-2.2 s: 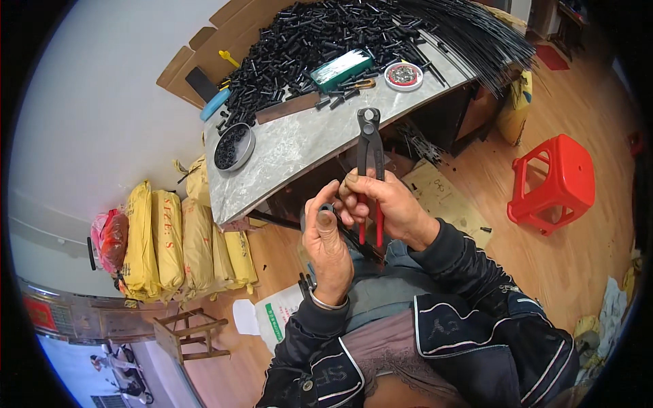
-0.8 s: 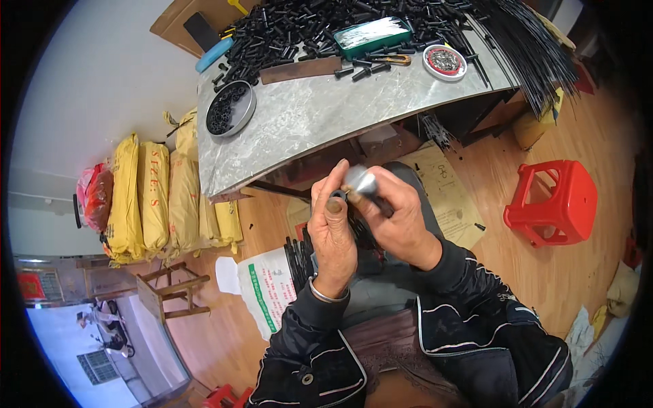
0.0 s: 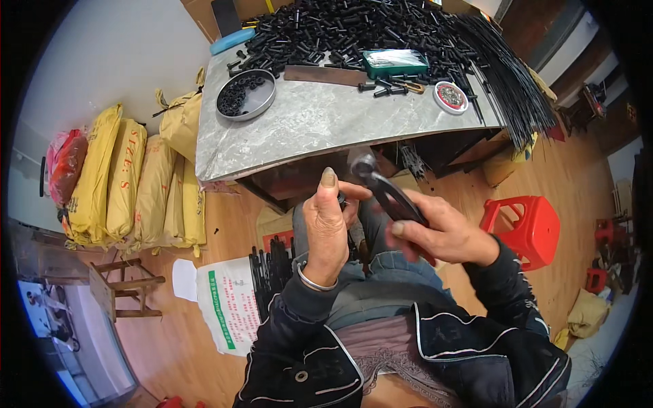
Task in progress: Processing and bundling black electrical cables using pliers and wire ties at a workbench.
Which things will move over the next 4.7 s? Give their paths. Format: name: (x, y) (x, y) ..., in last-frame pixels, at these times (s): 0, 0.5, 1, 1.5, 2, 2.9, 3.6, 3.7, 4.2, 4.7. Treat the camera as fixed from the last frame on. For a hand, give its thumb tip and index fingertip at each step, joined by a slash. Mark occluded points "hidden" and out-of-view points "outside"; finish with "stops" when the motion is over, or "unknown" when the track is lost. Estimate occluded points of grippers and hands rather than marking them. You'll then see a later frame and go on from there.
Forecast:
red-handled pliers: (396, 206) (423, 228) (418, 229) (396, 224) (397, 220) (398, 214) (403, 213) (400, 215) (364, 171) (399, 112)
bundle of black rods with end cap: (343, 204) (368, 202) (363, 201) (362, 205) (363, 205) (360, 209) (354, 206) (354, 208) (354, 213) (217, 267)
left hand: (325, 173)/(365, 194) (352, 169)/(379, 198) (346, 168)/(374, 196) (343, 172)/(374, 200) (342, 174)/(374, 203) (341, 178)/(371, 200) (334, 175)/(367, 199) (338, 177)/(369, 203) (288, 140)/(316, 139) (136, 235)/(133, 229)
right hand: (398, 225)/(381, 203) (423, 248)/(414, 245) (415, 242)/(399, 236) (396, 243)/(395, 234) (399, 241)/(396, 225) (407, 232)/(411, 218) (409, 234)/(416, 224) (407, 235)/(414, 224) (368, 192)/(376, 175) (372, 120)/(387, 108)

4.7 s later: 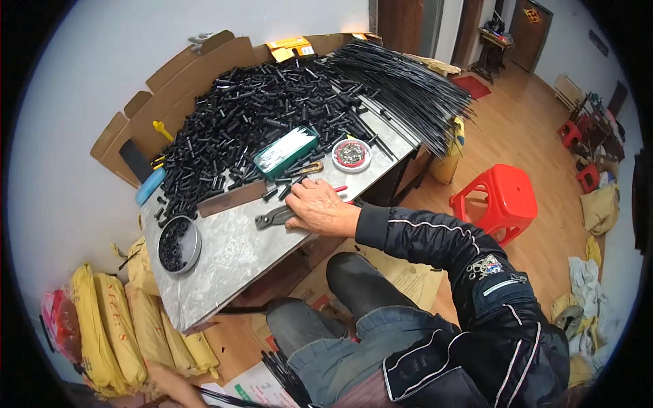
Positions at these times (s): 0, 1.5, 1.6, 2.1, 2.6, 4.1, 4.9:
bundle of thin black rods: hidden (349, 27) (315, 34) (198, 281) (165, 290) (190, 214) (186, 253)
left hand: (146, 398)/(139, 393) (230, 301)/(245, 301) (279, 260)/(303, 249) (150, 234)/(172, 235) (118, 235)/(143, 224) (181, 200)/(197, 174) (156, 213)/(187, 201)
right hand: (275, 226)/(282, 207) (369, 35)/(383, 38) (361, 52)/(374, 56) (332, 150)/(333, 152) (372, 104)/(376, 107) (309, 271)/(300, 263) (272, 308)/(261, 314)

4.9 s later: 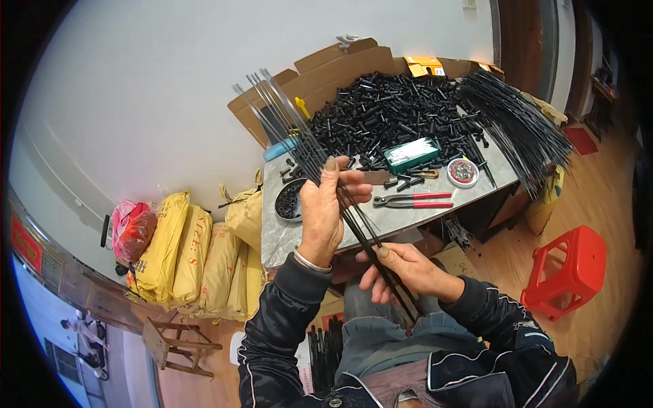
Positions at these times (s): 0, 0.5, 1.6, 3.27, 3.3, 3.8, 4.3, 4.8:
bundle of thin black rods: (335, 194) (305, 190) (291, 242) (351, 206) (358, 201) (351, 191) (352, 196) (353, 201)
thin silver wire: hidden hidden hidden hidden hidden (401, 151) (391, 131) (350, 180)
left hand: (328, 159)/(346, 162) (310, 179)/(322, 167) (309, 238)/(324, 244) (367, 242)/(357, 202) (360, 238)/(351, 199) (348, 193)/(354, 188) stops
right hand: (376, 255)/(364, 260) (378, 204)/(376, 197) (342, 202)/(331, 192) (349, 223)/(339, 225) (350, 222)/(340, 224) (404, 151)/(403, 149) (393, 133)/(394, 133) (359, 180)/(357, 173)

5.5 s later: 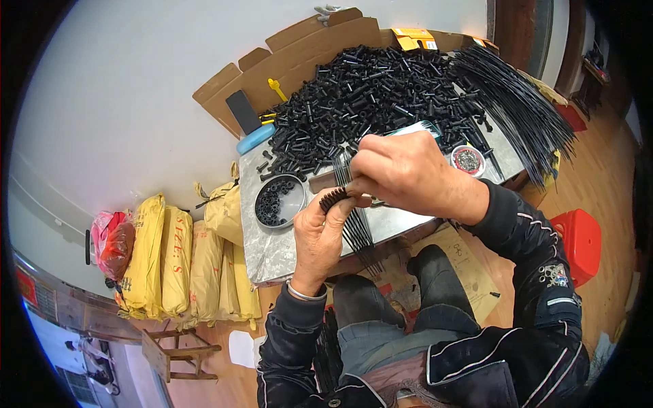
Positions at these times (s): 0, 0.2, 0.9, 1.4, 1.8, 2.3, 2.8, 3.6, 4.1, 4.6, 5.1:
thin silver wire: (349, 191) (348, 192) (339, 192) (326, 195) (333, 191) (366, 173) (385, 163) (377, 254) (393, 267) (396, 262) (400, 267)
thin silver wire: hidden hidden hidden hidden hidden hidden (407, 133) (343, 160) stops
left hand: (350, 201)/(355, 192) (350, 203)/(358, 194) (354, 214)/(354, 187) (340, 209)/(339, 184) (353, 214)/(353, 194) (378, 248)/(366, 206) (382, 250)/(360, 204) (381, 263)/(358, 214) (381, 262)/(359, 215) (381, 261)/(359, 214) (375, 267)/(360, 213)
right hand: (361, 184)/(367, 176) (360, 189)/(364, 179) (349, 196)/(355, 181) (337, 193)/(343, 181) (332, 200)/(332, 185) (319, 211)/(308, 196) (412, 136)/(412, 132) (347, 163)/(346, 161) stops

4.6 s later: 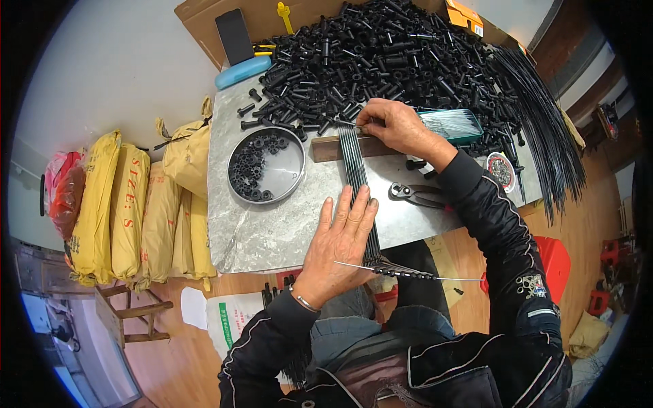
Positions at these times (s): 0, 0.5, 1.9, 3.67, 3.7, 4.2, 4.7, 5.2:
thin silver wire: (408, 273) (411, 278) (416, 249) (413, 246) (413, 245) (416, 238) (414, 241) (416, 235)
right hand: (367, 126)/(365, 123) (369, 128)/(366, 123) (357, 124)/(351, 121) (369, 118)/(365, 116) (369, 119)/(365, 117) (363, 118)/(360, 115) stops

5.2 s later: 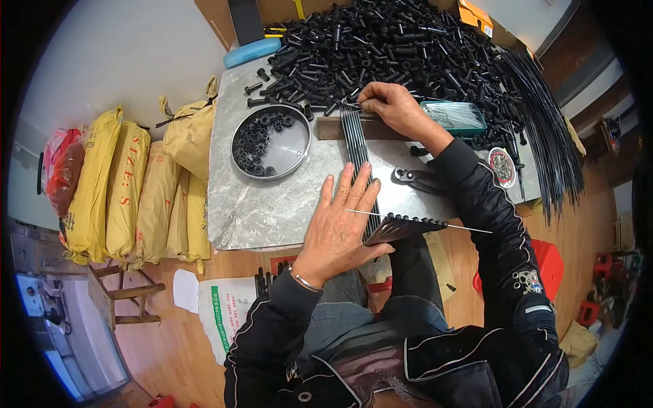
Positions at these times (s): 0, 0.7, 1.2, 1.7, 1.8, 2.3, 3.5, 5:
bundle of thin black rods: (362, 178) (362, 180) (363, 183) (365, 187) (365, 187) (366, 187) hidden (425, 305)
thin silver wire: (417, 220) (413, 212) (411, 230) (408, 247) (408, 250) (410, 250) hidden hidden
thin silver wire: (359, 104) (350, 103) (369, 119) (371, 119) (368, 120) (366, 120) (366, 120) hidden
right hand: (366, 104)/(363, 102) (357, 104)/(355, 100) (384, 113)/(375, 112) (384, 113)/(376, 112) (384, 113)/(375, 111) (380, 113)/(371, 110) (384, 109)/(380, 103) (390, 320)/(392, 318)

